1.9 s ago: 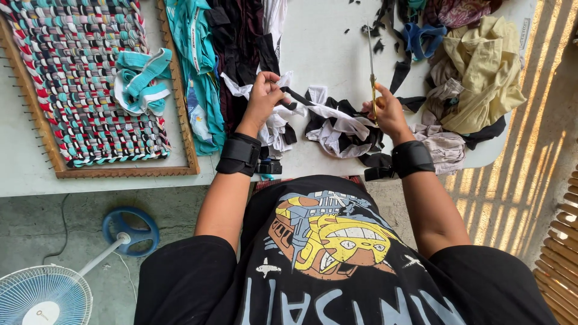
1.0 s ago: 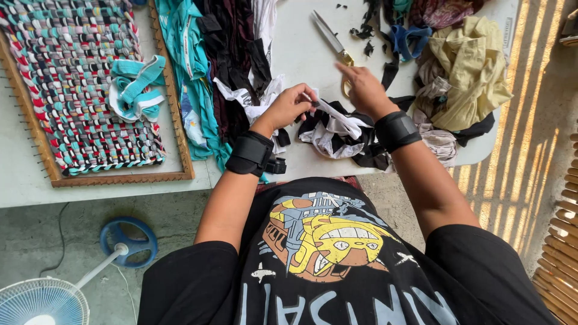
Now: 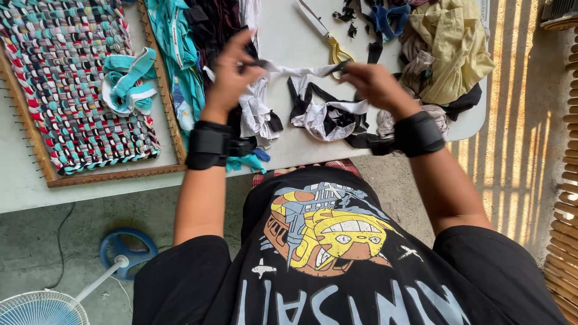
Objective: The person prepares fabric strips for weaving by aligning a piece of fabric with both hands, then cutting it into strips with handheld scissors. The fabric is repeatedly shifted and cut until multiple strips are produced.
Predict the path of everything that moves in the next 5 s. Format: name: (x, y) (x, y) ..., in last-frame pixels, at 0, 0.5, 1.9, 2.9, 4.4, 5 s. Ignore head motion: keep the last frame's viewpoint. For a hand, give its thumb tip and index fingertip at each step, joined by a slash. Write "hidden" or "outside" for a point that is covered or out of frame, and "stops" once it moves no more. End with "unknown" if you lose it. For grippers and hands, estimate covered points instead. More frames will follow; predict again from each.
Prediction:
long black-and-white fabric strip: (316, 97) (319, 100) (299, 98) (330, 106) (330, 114) (336, 107)
left hand: (258, 65)/(250, 32) (205, 53)/(208, 52) (219, 66)/(222, 70) (246, 78)/(243, 71) (300, 95)/(296, 97) (265, 98)/(260, 101)
right hand: (345, 76)/(342, 77) (363, 103)/(368, 103) (322, 129)/(304, 105) (396, 91)/(398, 88) (342, 110)/(345, 76) (372, 85)/(372, 86)

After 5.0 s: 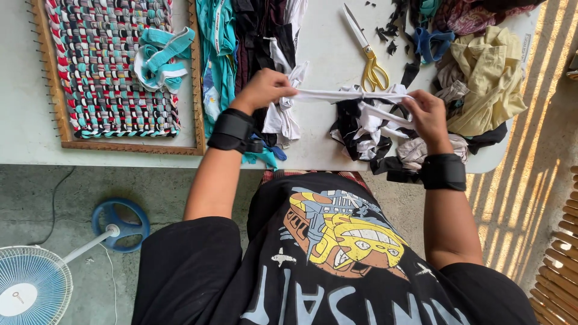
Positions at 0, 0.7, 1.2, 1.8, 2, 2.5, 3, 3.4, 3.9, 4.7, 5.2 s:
gold-handled scissors: (368, 50) (368, 50) (368, 50) (368, 50) (368, 50) (368, 50) (368, 50) (368, 50) (368, 50) (366, 60) (356, 69)
long black-and-white fabric strip: (363, 116) (361, 122) (361, 119) (363, 114) (364, 115) (361, 124) (361, 123) (355, 119) (350, 134) (347, 125) (347, 129)
left hand: (296, 93)/(290, 95) (293, 100)/(290, 96) (319, 95)/(319, 92) (310, 77)/(306, 71) (308, 72)/(303, 68) (330, 79)/(326, 66) (343, 78)/(337, 80) (327, 71)/(329, 70) (296, 58)/(291, 59) (320, 50)/(320, 48) (332, 52)/(332, 48)
right hand: (401, 101)/(400, 102) (388, 123)/(397, 98) (359, 99)/(356, 106) (370, 111)/(374, 108) (375, 109)/(375, 111) (336, 110)/(345, 79) (339, 87)/(348, 79) (344, 96)/(349, 78) (340, 118)/(337, 112) (366, 99)/(369, 69) (343, 116)/(360, 73)

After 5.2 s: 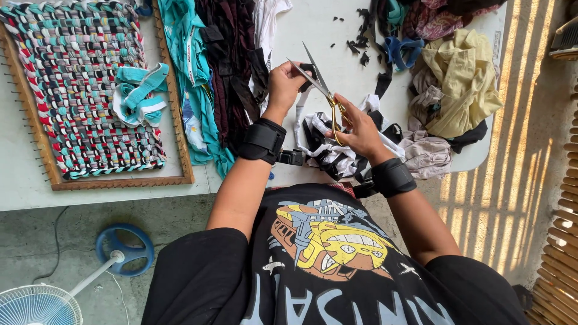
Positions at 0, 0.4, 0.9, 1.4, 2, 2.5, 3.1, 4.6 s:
gold-handled scissors: (329, 96) (331, 95) (329, 94) (334, 94) (336, 93) (334, 93) (333, 91) (347, 77)
left hand: (308, 72)/(308, 68) (309, 71)/(311, 69) (307, 69)/(308, 68) (310, 63)/(312, 62) (307, 59)/(312, 61) (309, 63)/(311, 63) (310, 62)/(313, 62) (304, 71)/(301, 72)
right hand: (325, 135)/(336, 92) (330, 130)/(339, 93) (329, 131)/(337, 94) (340, 130)/(343, 96) (341, 131)/(344, 97) (336, 131)/(342, 96) (341, 127)/(342, 94) (308, 101)/(317, 59)

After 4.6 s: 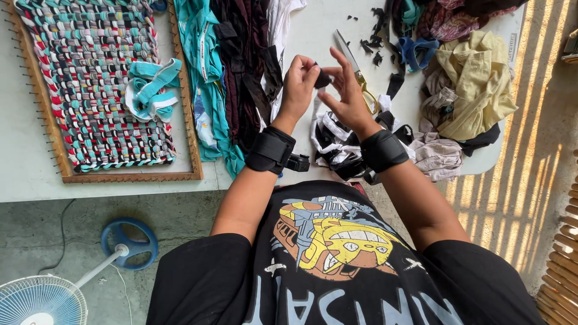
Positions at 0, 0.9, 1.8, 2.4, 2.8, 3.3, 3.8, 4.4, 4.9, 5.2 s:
gold-handled scissors: (358, 73) (358, 73) (360, 71) (361, 78) (350, 76) (340, 81) (341, 78) (343, 78) (345, 81) (347, 81)
left hand: (314, 66)/(311, 66) (299, 64)/(299, 65) (329, 76)/(319, 62) (325, 73)/(320, 69) (316, 57)/(310, 51) (322, 51)/(314, 46) (328, 52)/(318, 49) (329, 49)/(318, 50) (333, 63)/(323, 63) (326, 66)/(321, 61)
right hand: (317, 96)/(328, 53) (325, 92)/(333, 67) (359, 89)/(361, 88) (363, 107)/(367, 93) (349, 112)/(363, 82) (339, 123)/(345, 90) (340, 118)/(343, 88) (339, 118)/(347, 89) (339, 116)/(347, 93) (342, 115)/(349, 94)

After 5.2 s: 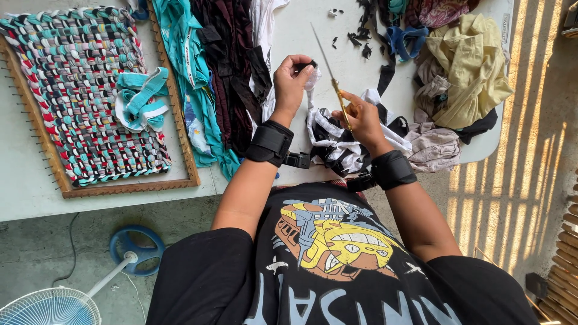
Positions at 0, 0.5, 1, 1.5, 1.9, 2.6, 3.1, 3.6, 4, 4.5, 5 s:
gold-handled scissors: (333, 80) (346, 86) stops
long black-and-white fabric strip: (336, 137) (335, 142) (335, 142) (331, 138) (328, 139) (335, 140) (340, 129) (333, 125) (328, 140) (333, 140) (352, 142)
black fabric piece: hidden hidden hidden hidden (258, 71) (258, 71) (258, 71) (258, 71) (258, 71) (258, 71) (267, 79)
left hand: (312, 66)/(307, 61) (285, 71)/(282, 58) (304, 75)/(299, 62) (309, 85)/(307, 83) (292, 78)/(290, 74) (301, 105)/(294, 100) (285, 126)/(282, 124) (251, 113)/(255, 117) (298, 125)/(291, 85) (287, 142)/(283, 150) (278, 100)/(274, 89)
right hand: (332, 114)/(338, 92) (352, 114)/(354, 89) (333, 89)/(335, 64) (319, 87)/(312, 73) (304, 93)/(303, 85) (325, 105)/(324, 102) (368, 86)/(368, 84) (353, 86)/(355, 86) (319, 122)/(315, 119) (334, 101)/(335, 102) (347, 94)/(343, 92)

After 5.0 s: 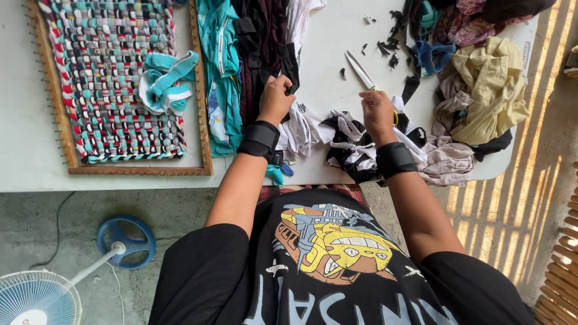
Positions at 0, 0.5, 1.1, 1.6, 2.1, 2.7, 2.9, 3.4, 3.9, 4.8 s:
gold-handled scissors: (372, 88) (372, 88) (372, 88) (388, 83) (384, 86) (386, 89) (382, 82) (350, 56) (343, 62) (396, 98)
black fabric piece: (288, 70) (298, 63) (309, 85) (325, 86) (321, 89) (335, 83) (334, 83) (343, 84) (352, 93) (339, 67)
left hand: (293, 95)/(291, 84) (294, 82)/(290, 82) (299, 90)/(302, 81) (319, 87)/(320, 75) (318, 89)/(319, 78) (329, 88)/(332, 68) (328, 81)/(331, 71) (332, 81)/(337, 77) (333, 96)/(347, 83) (330, 82)/(337, 66)
right hand: (361, 98)/(358, 95) (341, 98)/(337, 77) (337, 107)/(334, 84) (375, 108)/(380, 84) (384, 104)/(379, 97) (384, 116)/(389, 96) (382, 114)/(386, 88) (346, 95)/(361, 55) (351, 100)/(359, 47) (395, 130)/(389, 106)

